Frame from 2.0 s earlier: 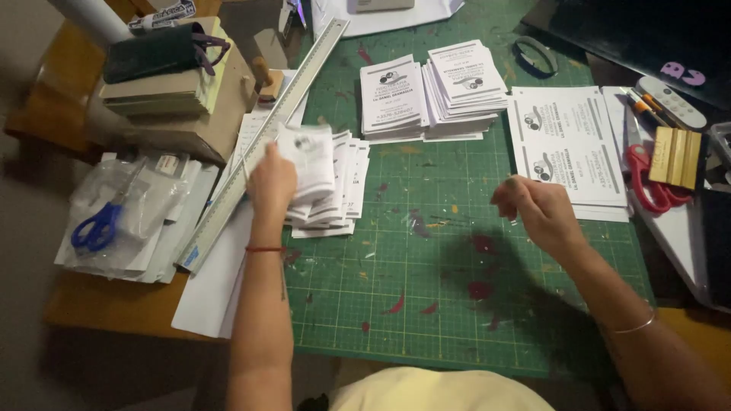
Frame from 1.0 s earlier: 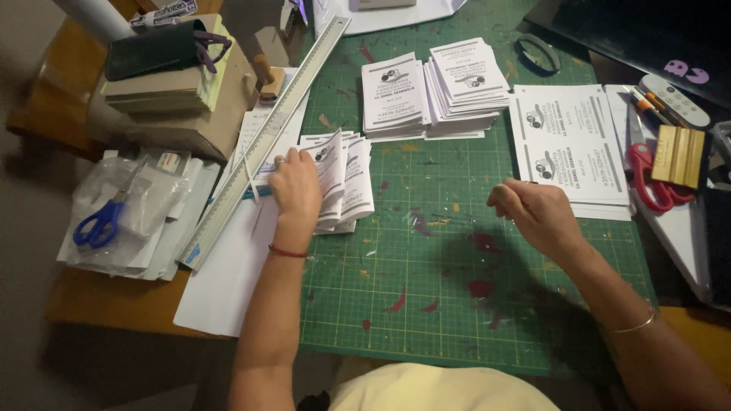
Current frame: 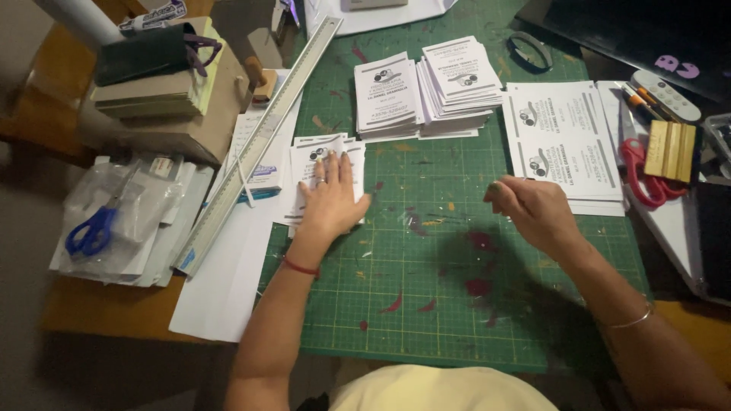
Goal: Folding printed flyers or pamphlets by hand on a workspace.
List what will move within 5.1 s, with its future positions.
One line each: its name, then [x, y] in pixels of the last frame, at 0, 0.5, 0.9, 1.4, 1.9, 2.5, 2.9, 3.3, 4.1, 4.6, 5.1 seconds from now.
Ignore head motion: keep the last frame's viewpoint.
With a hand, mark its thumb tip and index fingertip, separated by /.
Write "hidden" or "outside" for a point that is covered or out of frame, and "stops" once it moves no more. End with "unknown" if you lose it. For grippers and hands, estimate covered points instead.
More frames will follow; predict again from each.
white printed flyer: [560, 140] [560, 140] [560, 137] [558, 134] [558, 135] [522, 171] [482, 209] [463, 203] [448, 209] [456, 200] [462, 199]
left hand: [366, 197]/[345, 158] [358, 182]/[337, 152] [358, 160]/[331, 130] [400, 185]/[402, 157] [414, 201]/[421, 174] [434, 212]/[415, 156] [425, 196]/[416, 160] [402, 178]/[404, 171] [437, 210]/[439, 184] [433, 204]/[441, 184] [435, 207]/[447, 184]
right hand: [495, 185]/[491, 202] [529, 185]/[545, 140] [524, 179]/[527, 155] [534, 171]/[536, 171] [527, 176]/[530, 172] [571, 152]/[556, 159] [548, 153]/[541, 159] [542, 157]/[551, 162] [460, 219]/[455, 194] [474, 210]/[481, 177] [482, 205]/[484, 183]

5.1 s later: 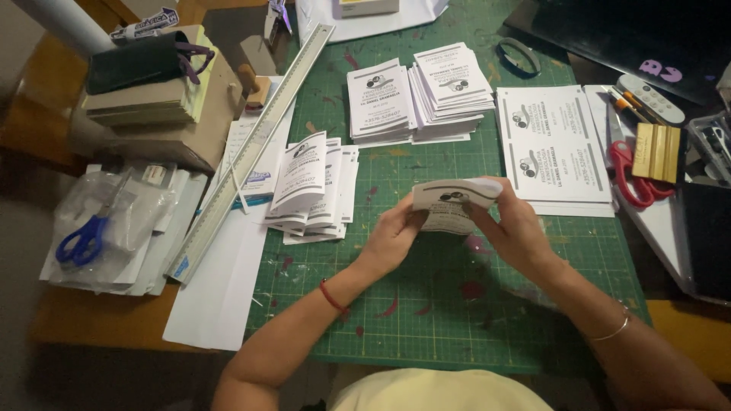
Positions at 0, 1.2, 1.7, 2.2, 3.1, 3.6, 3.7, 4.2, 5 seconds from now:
white printed flyer: [452, 205] [453, 207] [448, 212] [449, 214] [423, 190] [427, 194] [437, 210] [427, 214] [399, 195]
left hand: [427, 213]/[439, 190] [429, 212]/[438, 191] [427, 216]/[438, 197] [429, 214]/[439, 197] [402, 187]/[410, 183] [405, 191]/[411, 190] [417, 206]/[423, 205] [411, 212]/[413, 195] [419, 219]/[420, 179]
right hand: [473, 210]/[475, 189] [469, 214]/[474, 178] [481, 198]/[469, 191] [481, 197]/[470, 193] [460, 223]/[452, 226] [465, 215]/[466, 221] [475, 203]/[474, 209] [504, 171]/[489, 197] outside

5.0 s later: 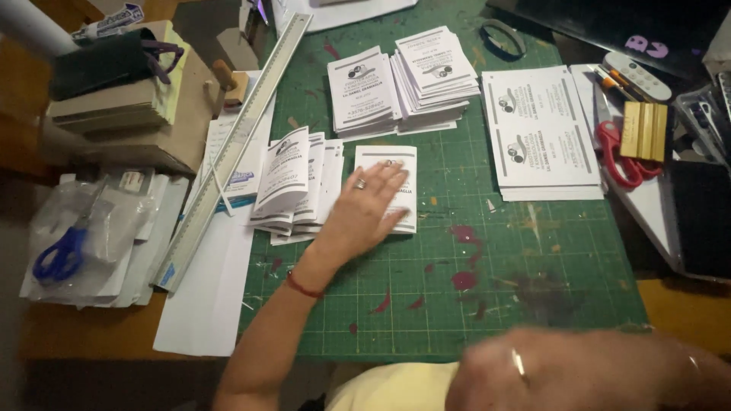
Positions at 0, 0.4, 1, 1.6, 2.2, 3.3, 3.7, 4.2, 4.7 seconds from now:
white printed flyer: [540, 127] [540, 127] [540, 127] [535, 124] [472, 227] [420, 211] [422, 212] [438, 208] [470, 163]
left hand: [409, 212]/[408, 172] [407, 226]/[411, 191] [417, 222]/[415, 188] [416, 223]/[418, 192] [428, 225]/[395, 159] [406, 194]/[411, 194] [410, 201]/[415, 196] [424, 211]/[427, 198] [414, 231]/[425, 196]
right hand: outside [503, 374]/[500, 362] [509, 200]/[516, 141] [523, 169]/[530, 165] [546, 176]/[529, 191] [493, 186]/[491, 205] [454, 212]/[444, 197] [464, 207]/[458, 184] [491, 173]/[495, 145]

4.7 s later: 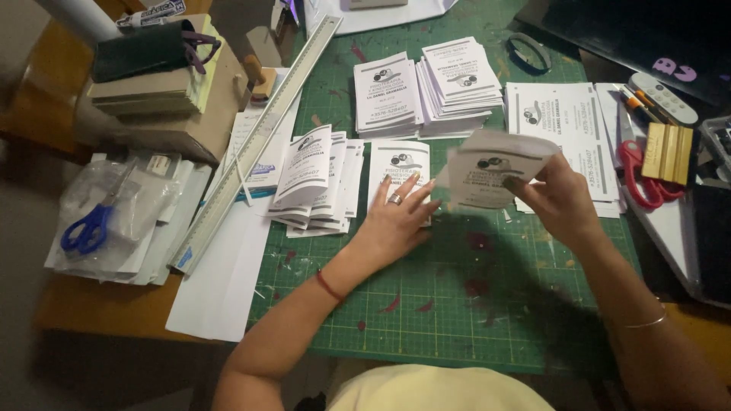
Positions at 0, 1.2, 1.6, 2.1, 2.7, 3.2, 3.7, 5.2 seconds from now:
white printed flyer: [493, 170] [457, 208] [463, 213] [466, 214] [461, 222] [461, 218] [456, 211] [458, 206]
left hand: [428, 235]/[442, 202] [428, 207]/[433, 204] [433, 209]/[438, 207] [435, 207]/[440, 208] [438, 213]/[438, 217] [436, 210]/[442, 210] [427, 199]/[431, 194] [422, 199]/[429, 194]
right hand: [512, 182]/[517, 154] [473, 212]/[479, 192] [482, 208]/[479, 200] [483, 206]/[477, 196] [492, 203]/[492, 199] [498, 206]/[487, 200] [491, 207]/[503, 168] [485, 210]/[470, 191]

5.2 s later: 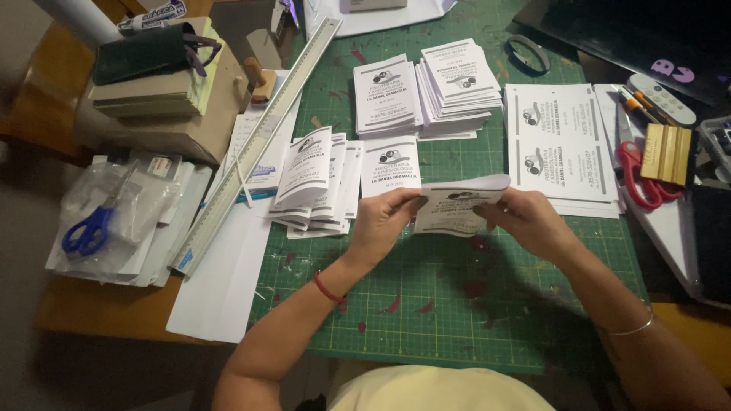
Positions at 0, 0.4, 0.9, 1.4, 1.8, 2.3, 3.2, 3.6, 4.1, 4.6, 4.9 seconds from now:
white printed flyer: [458, 207] [453, 219] [453, 229] [441, 214] [433, 201] [445, 221] [437, 178] [452, 162] [449, 164] [469, 187] [468, 184]
left hand: [422, 200]/[429, 195] [419, 198]/[425, 193] [424, 201]/[429, 199] [408, 187]/[412, 182] [394, 178]/[399, 174] [412, 195]/[419, 193] [398, 177]/[401, 165] [419, 203]/[419, 195] [419, 203]/[420, 207] [431, 218]/[431, 222] [427, 217]/[428, 221]
right hand: [485, 211]/[470, 192] [481, 212]/[472, 205] [497, 199]/[485, 209] [472, 222]/[470, 236] [464, 232]/[469, 245] [485, 206]/[484, 209] [473, 214]/[464, 223] [480, 201]/[468, 207] [477, 204]/[464, 205] [468, 214]/[453, 205] [484, 197]/[470, 196]

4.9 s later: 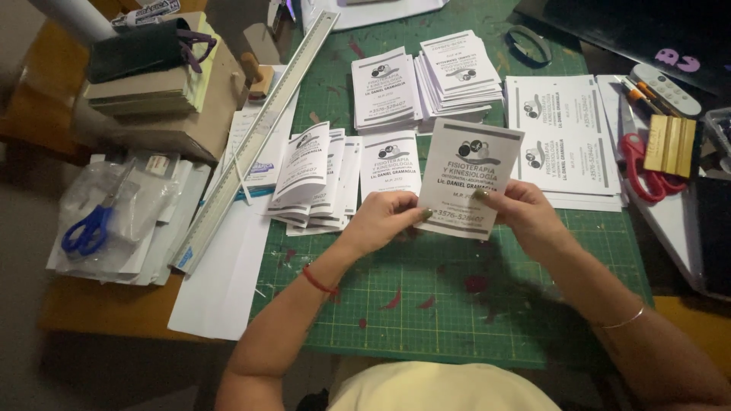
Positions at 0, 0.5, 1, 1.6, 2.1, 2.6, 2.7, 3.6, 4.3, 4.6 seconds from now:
white printed flyer: [468, 179] [468, 180] [453, 164] [446, 154] [389, 168] stops
white printed flyer: [562, 134] [562, 134] [562, 134] [562, 134] [562, 134] [562, 134] [562, 134] [562, 134] [557, 129] [552, 122]
left hand: [428, 213]/[428, 217] [423, 209]/[424, 213] [418, 201]/[419, 206] [411, 191]/[408, 199] [363, 186]/[354, 197] [376, 191]/[349, 212] [380, 185]/[353, 205] [415, 214]/[423, 185] [423, 218]/[432, 193] [426, 219]/[436, 194]
right hand: [485, 193]/[471, 191] [489, 187]/[478, 192] [481, 194]/[478, 217] [469, 203]/[467, 229] [480, 200]/[473, 215] [528, 319]/[493, 332] [545, 400]/[525, 403] [515, 186]/[519, 149] [532, 171]/[531, 172] [545, 160]/[545, 158]

